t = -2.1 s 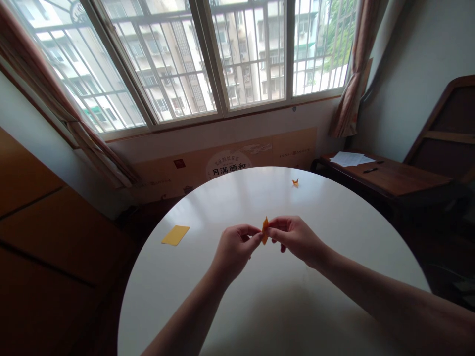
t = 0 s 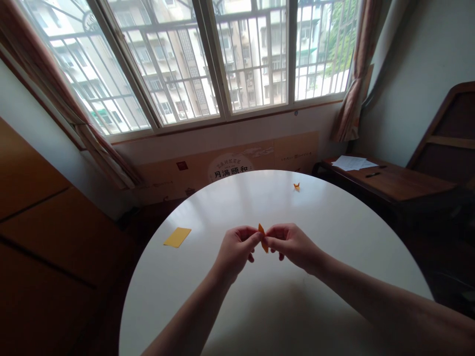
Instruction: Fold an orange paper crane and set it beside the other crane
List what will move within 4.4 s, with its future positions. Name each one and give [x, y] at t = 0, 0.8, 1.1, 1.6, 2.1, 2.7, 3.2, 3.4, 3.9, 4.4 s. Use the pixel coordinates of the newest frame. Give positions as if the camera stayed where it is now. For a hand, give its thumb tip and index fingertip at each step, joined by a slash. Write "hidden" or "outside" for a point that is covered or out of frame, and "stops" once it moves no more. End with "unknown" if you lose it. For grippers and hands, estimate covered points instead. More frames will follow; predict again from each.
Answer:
partly folded orange paper: [263, 238] [266, 233] [265, 227] [265, 223] [270, 222] [270, 221] [275, 216] [275, 214] stops
left hand: [266, 232]/[266, 238] [244, 221]/[251, 228] [238, 222]/[243, 226] [234, 223]/[239, 226] [236, 223]/[240, 227] [240, 226]/[243, 231] [242, 225]/[244, 228] stops
right hand: [263, 240]/[264, 249] [264, 236]/[266, 241] [264, 231]/[264, 234] [265, 229]/[263, 227] [270, 228]/[271, 228] [271, 227]/[272, 225] [274, 220]/[279, 220] [274, 210]/[274, 216] [272, 208]/[267, 210] [272, 209]/[267, 212]

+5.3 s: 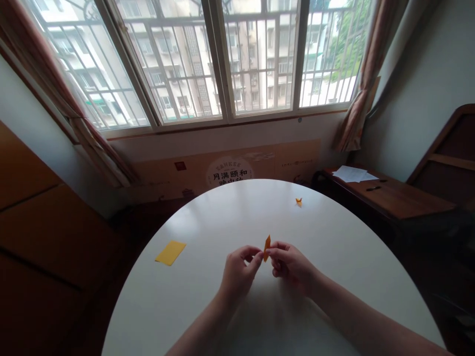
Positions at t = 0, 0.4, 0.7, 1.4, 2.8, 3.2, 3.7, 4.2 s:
left hand: [262, 253]/[264, 258] [261, 256]/[260, 264] [263, 255]/[261, 265] [258, 254]/[256, 260] [254, 258]/[258, 263] [254, 257]/[257, 263] [260, 259]/[266, 265] [261, 254]/[263, 254]
right hand: [266, 252]/[271, 255] [260, 257]/[262, 260] [263, 254]/[264, 258] [266, 249]/[264, 246] [265, 251]/[266, 252] [264, 254]/[263, 256] stops

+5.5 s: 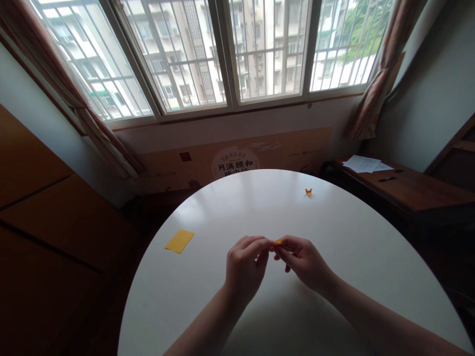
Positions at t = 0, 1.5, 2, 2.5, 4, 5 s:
left hand: [268, 245]/[275, 246] [270, 246]/[278, 249] [268, 248]/[271, 247] [268, 250]/[274, 251] [279, 249]/[273, 254] [275, 251]/[275, 255]

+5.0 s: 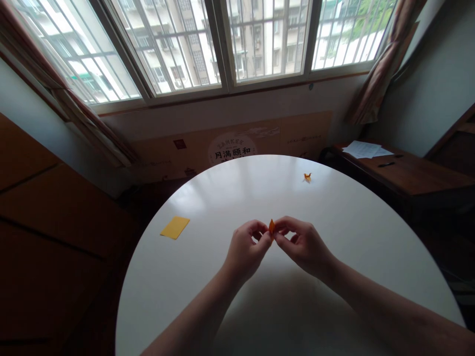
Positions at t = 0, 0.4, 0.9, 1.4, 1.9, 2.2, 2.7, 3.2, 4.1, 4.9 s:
left hand: [271, 234]/[271, 238] [277, 231]/[275, 235] [275, 232]/[275, 235] [272, 231]/[273, 235] [272, 224]/[271, 230] [273, 225]/[272, 230] stops

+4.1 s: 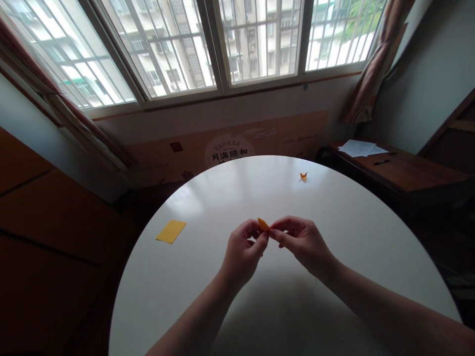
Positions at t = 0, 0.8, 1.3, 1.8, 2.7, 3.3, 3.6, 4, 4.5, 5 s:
partly folded orange paper: [264, 226] [266, 228] [268, 227] [269, 231] [272, 232] [269, 235] [265, 228] [264, 230] [266, 230] [267, 234]
left hand: [270, 233]/[269, 236] [268, 230]/[266, 234] [271, 231]/[270, 230] [274, 235]/[267, 232] [270, 238]/[265, 231] [268, 234]/[264, 228] [269, 231]/[269, 234] [269, 233]/[268, 237] [266, 230]/[267, 233] [269, 236]/[268, 238]
right hand: [269, 232]/[268, 232] [267, 233]/[264, 232] [269, 230]/[267, 232] [269, 235]/[272, 240] [270, 241]/[269, 242] [266, 241]/[270, 247] [267, 235]/[267, 241] [264, 239]/[264, 244] [267, 239]/[267, 245] [267, 242]/[268, 248]

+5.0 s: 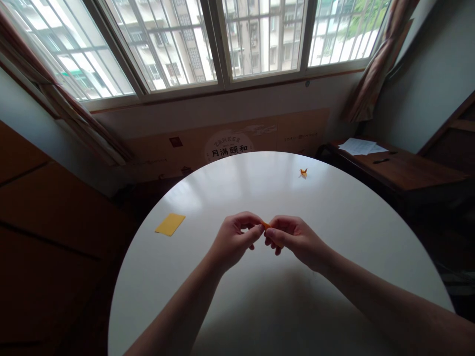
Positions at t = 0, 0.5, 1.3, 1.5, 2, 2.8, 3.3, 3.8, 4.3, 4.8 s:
left hand: [268, 228]/[267, 230] [269, 224]/[269, 228] [249, 208]/[248, 215] [268, 222]/[262, 221] [270, 227]/[261, 229] [269, 233]/[273, 230] [268, 238]/[275, 233] [272, 235]/[273, 235] [272, 225]/[268, 225] [269, 226]/[265, 227]
right hand: [266, 233]/[267, 240] [265, 231]/[266, 238] [265, 230]/[262, 237] [269, 223]/[267, 231] [267, 223]/[269, 230] [272, 228]/[275, 232] [272, 228]/[274, 232] [271, 227]/[273, 231] [270, 225]/[272, 230] [269, 227]/[264, 231]

